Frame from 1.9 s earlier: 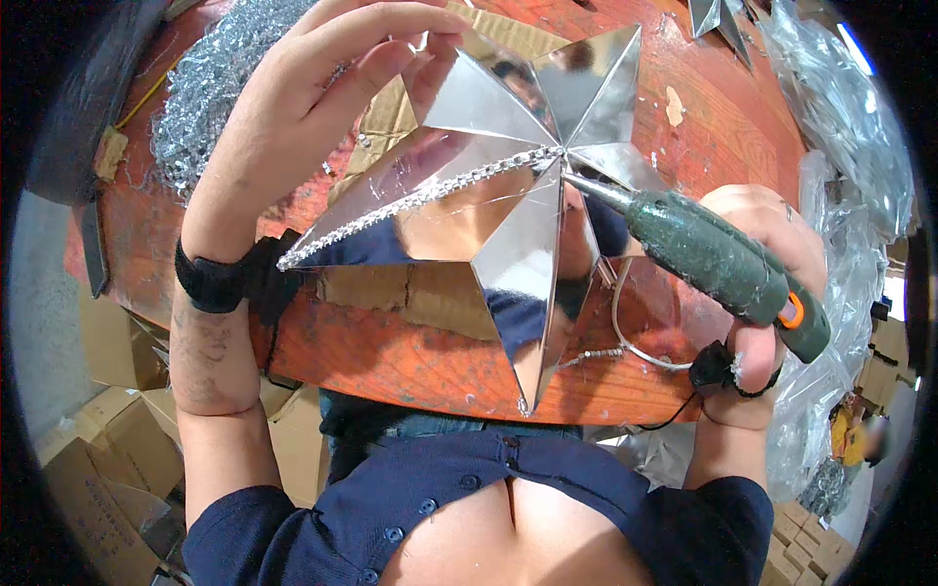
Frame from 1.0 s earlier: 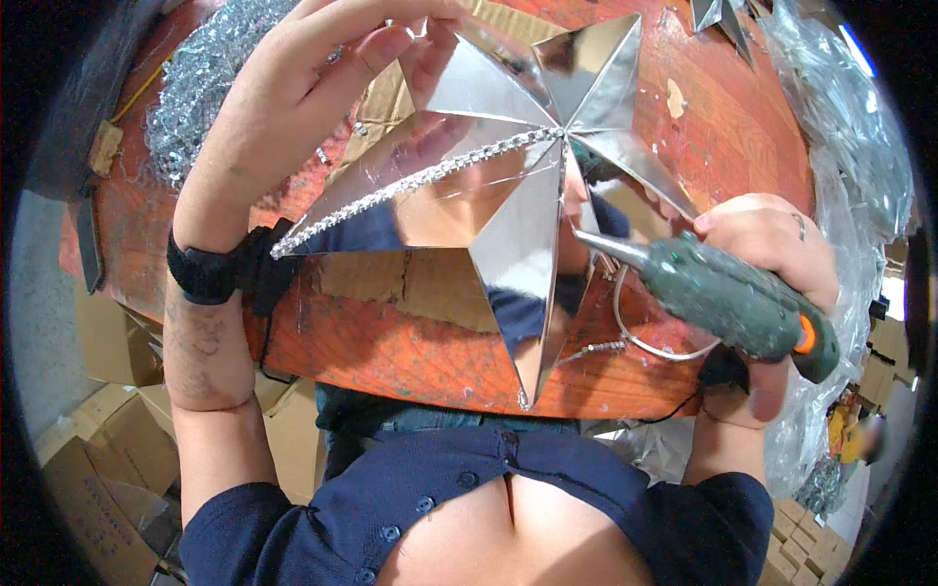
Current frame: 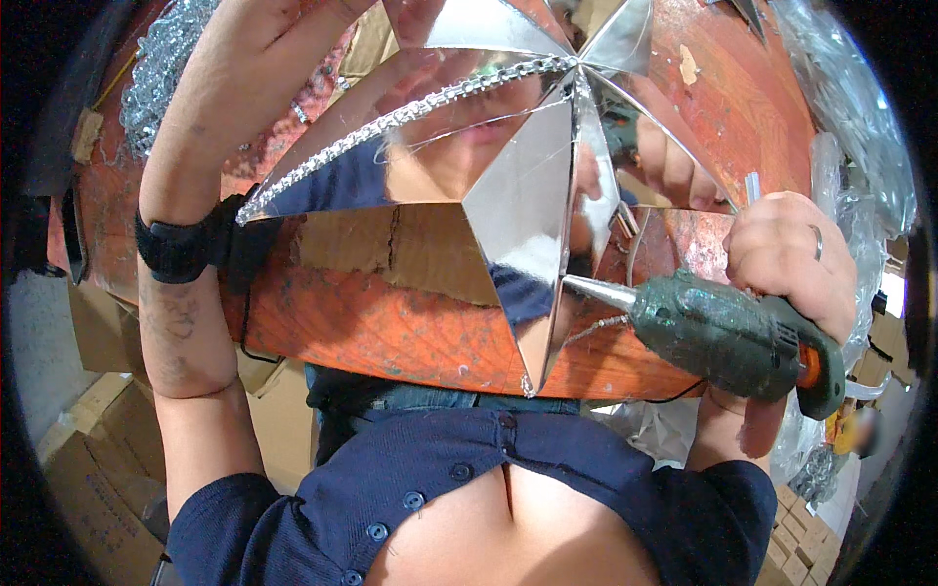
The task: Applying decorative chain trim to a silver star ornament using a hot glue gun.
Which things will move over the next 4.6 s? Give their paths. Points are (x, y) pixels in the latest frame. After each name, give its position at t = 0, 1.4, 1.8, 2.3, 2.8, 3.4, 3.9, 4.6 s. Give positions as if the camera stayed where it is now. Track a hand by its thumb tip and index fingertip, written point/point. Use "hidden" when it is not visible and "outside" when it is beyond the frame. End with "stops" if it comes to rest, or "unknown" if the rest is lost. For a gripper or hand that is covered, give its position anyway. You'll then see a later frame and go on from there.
large silver star ornament: (563, 85) (529, 153) stops
green hot glue gun: (718, 334) (731, 364) (715, 364) (698, 369) (696, 367) (684, 386) (722, 372) (719, 283)
silver chain trim strand: (598, 325) (525, 348) (470, 362) (528, 458) (540, 443) (548, 438) (537, 444) (549, 313)
left hand: outside (505, 387)/(542, 357) (399, 366)/(397, 361) (478, 518)/(520, 538) (511, 491)/(561, 528) (517, 485)/(563, 521) (504, 506)/(553, 535) (487, 262)/(604, 145)
right hand: (733, 321)/(744, 283) (724, 435)/(718, 320) (691, 401)/(706, 331) (681, 383)/(704, 337) (672, 379)/(701, 333) (680, 383)/(701, 345) (712, 407)/(728, 336) (765, 300)/(763, 271)

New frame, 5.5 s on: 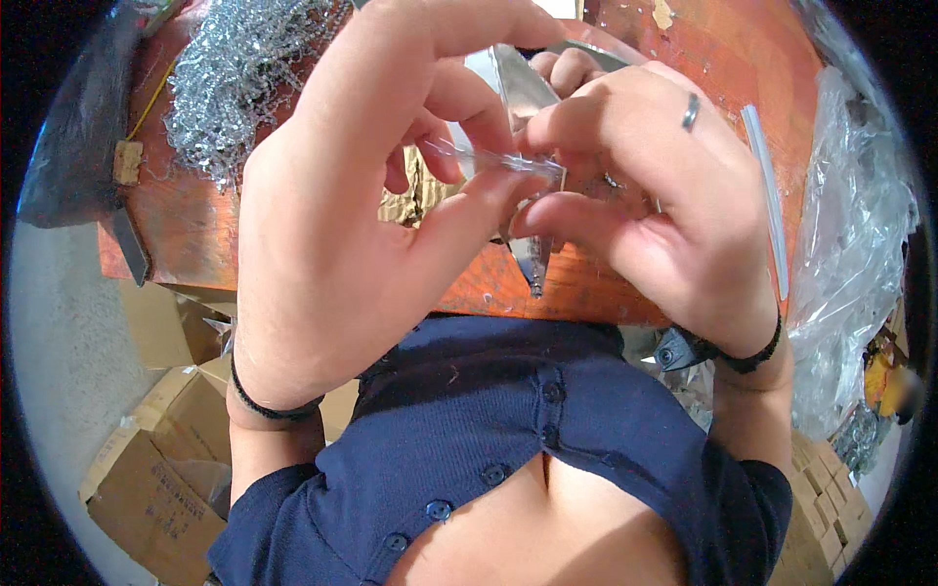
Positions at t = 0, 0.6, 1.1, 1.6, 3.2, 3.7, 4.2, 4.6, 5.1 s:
large silver star ornament: (513, 70) (503, 44) (493, 51) hidden hidden hidden hidden (503, 39) hidden
silver chain trim strand: (528, 167) (550, 183) (517, 170) (512, 198) (526, 174) (526, 181) (525, 165) (524, 155) outside
left hand: (513, 165)/(500, 25) (458, 101)/outside (451, 111)/outside unknown
right hand: (557, 200)/(556, 133) (571, 163)/(548, 134) (540, 126)/(539, 107) (534, 122)/(527, 91) (543, 56)/(523, 23) (529, 55)/(511, 16) outside (673, 62)/(643, 49) (681, 284)/(666, 229)

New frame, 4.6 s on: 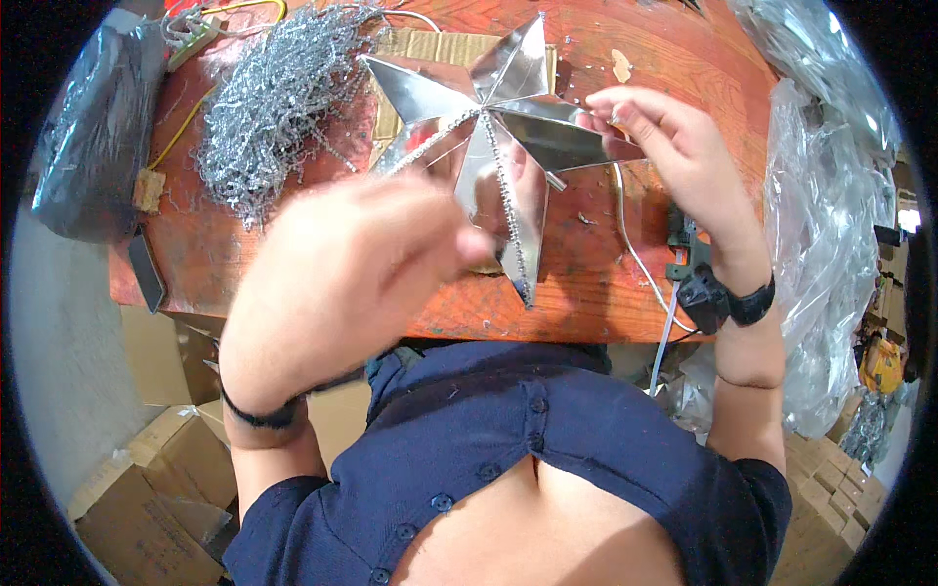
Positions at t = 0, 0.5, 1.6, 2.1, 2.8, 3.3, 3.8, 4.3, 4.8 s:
large silver star ornament: (487, 117) (437, 123) stops
green hot glue gun: (682, 234) (682, 234) (850, 171) (716, 20) (730, 41) (699, 38) (754, 32) (807, 38) (817, 47)
silver chain trim strand: (506, 202) (496, 67) stops
left hand: (450, 248)/(450, 218) (269, 157)/(260, 113) (381, 261)/(408, 216) (656, 159)/(671, 96) (710, 174)/(685, 172) (721, 217)/(686, 212) (346, 222)/(367, 191) (201, 344)/(219, 347) (314, 317)/(302, 315)
right hand: (620, 112)/(598, 103) (645, 294)/(627, 251) (852, 194)/(839, 131) (676, 82)/(653, 15) (685, 115)/(663, 43) (697, 146)/(635, 60) (769, 101)/(695, 30) (780, 68)/(757, 37) (786, 71)/(767, 20)

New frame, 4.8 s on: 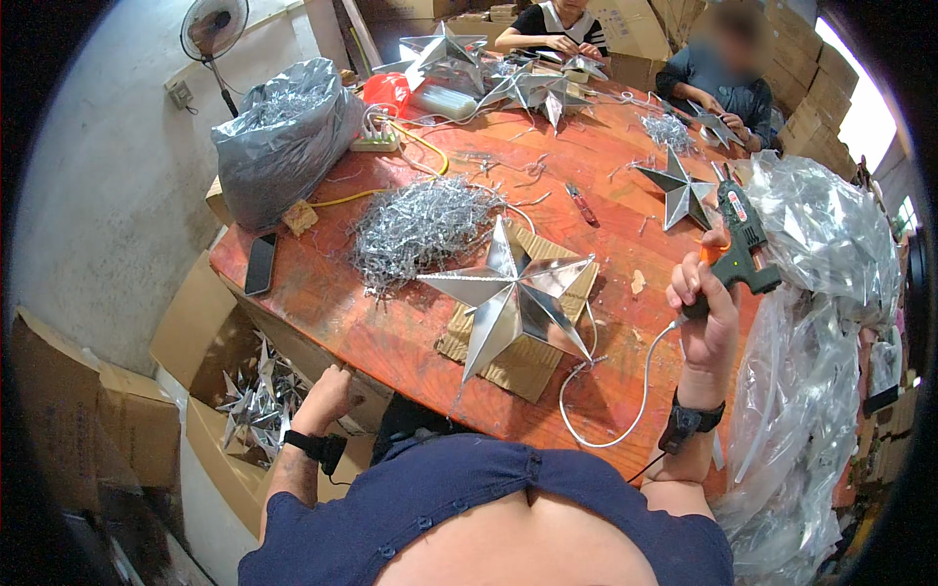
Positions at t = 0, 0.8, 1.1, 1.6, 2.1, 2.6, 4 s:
green hot glue gun: (740, 242) (738, 263) (718, 252) (709, 244) (717, 261) (701, 247) (589, 317)
left hand: (362, 388)/(352, 381) (548, 461)/(565, 442) (471, 443)/(490, 415) (328, 325)/(338, 318) (352, 407)/(346, 394) (293, 347)/(286, 335) (439, 330)/(410, 289)
right hand: (702, 266)/(703, 237) (709, 301)/(701, 252) (699, 281)/(684, 254) (695, 274)/(683, 250) (706, 262)/(694, 242) (682, 259)/(670, 250) (569, 352)/(597, 310)

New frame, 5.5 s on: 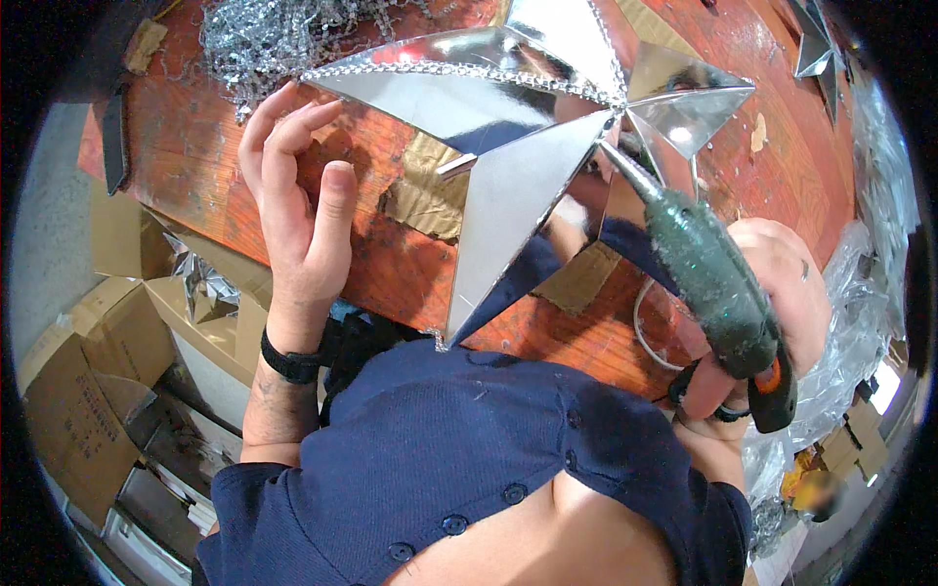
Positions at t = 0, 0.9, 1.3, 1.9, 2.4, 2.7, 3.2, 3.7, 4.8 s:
green hot glue gun: (711, 286) (671, 341) (655, 349) (625, 385) (617, 407) (599, 406) (592, 414) (631, 378) (581, 401)
silver chain trim strand: (438, 341) (438, 341) (438, 341) (438, 341) (452, 328) (454, 339) (458, 349) stops
left hand: (349, 161)/(330, 107) (353, 159)/(349, 117) (350, 160)/(352, 124) (339, 157)/(351, 126) (437, 338)/(461, 325) (438, 375)/(452, 361) (433, 395)/(448, 383) (435, 399)/(452, 383) (434, 407)/(449, 391)
right hand: (678, 317)/(715, 269) (674, 338)/(702, 322) (671, 342)/(695, 325) (666, 358)/(675, 352) (574, 475)/(644, 374) (557, 498)/(621, 383) (574, 454)/(621, 394) (588, 414)/(644, 350) (577, 420)/(604, 382)

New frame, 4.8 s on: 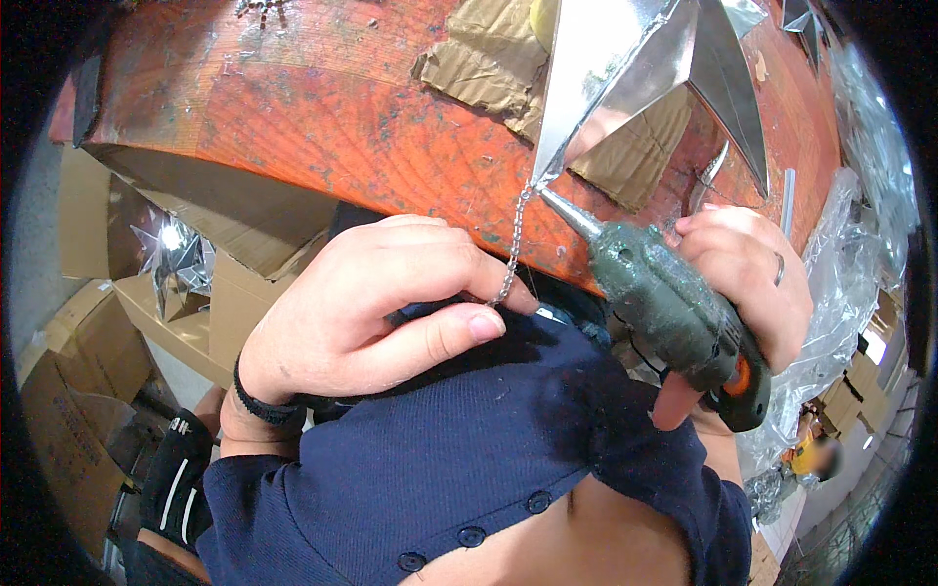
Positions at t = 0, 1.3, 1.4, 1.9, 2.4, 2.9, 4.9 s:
green hot glue gun: (668, 303) (689, 282) (696, 266) (665, 300) (701, 269) (672, 300) (814, 232)
silver chain trim strand: (514, 252) (514, 256) (513, 255) (515, 255) (515, 257) (515, 258) (575, 374)
right hand: (666, 328)/(691, 275) (660, 333)/(689, 258) (669, 284)/(693, 248) (666, 305)/(678, 271) (657, 297)/(695, 234) (661, 390)/(684, 278) (581, 466)/(561, 467)

